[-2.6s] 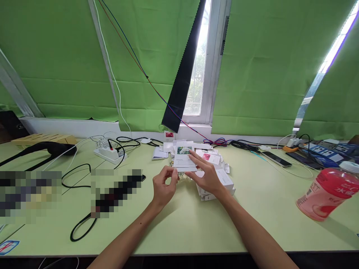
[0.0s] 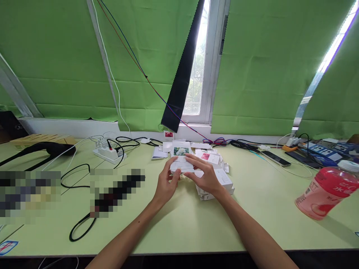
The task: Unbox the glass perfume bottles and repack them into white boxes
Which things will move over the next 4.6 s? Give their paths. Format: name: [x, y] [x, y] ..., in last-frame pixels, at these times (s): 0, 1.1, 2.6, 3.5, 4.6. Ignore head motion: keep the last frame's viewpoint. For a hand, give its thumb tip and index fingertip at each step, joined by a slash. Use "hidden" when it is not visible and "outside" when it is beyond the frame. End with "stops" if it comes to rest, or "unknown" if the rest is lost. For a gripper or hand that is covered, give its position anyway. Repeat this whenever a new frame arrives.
right hand: [185, 173]/[184, 158] [187, 170]/[183, 158] [187, 169]/[183, 159] [188, 167]/[184, 159] [192, 165]/[196, 148]

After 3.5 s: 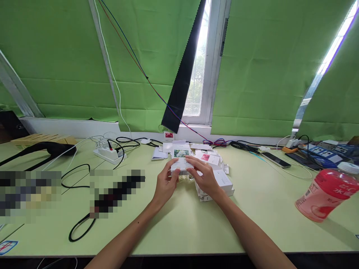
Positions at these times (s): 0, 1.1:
left hand: [179, 168]/[179, 161] [185, 172]/[175, 156]
right hand: [188, 168]/[184, 160] [192, 166]/[196, 149]

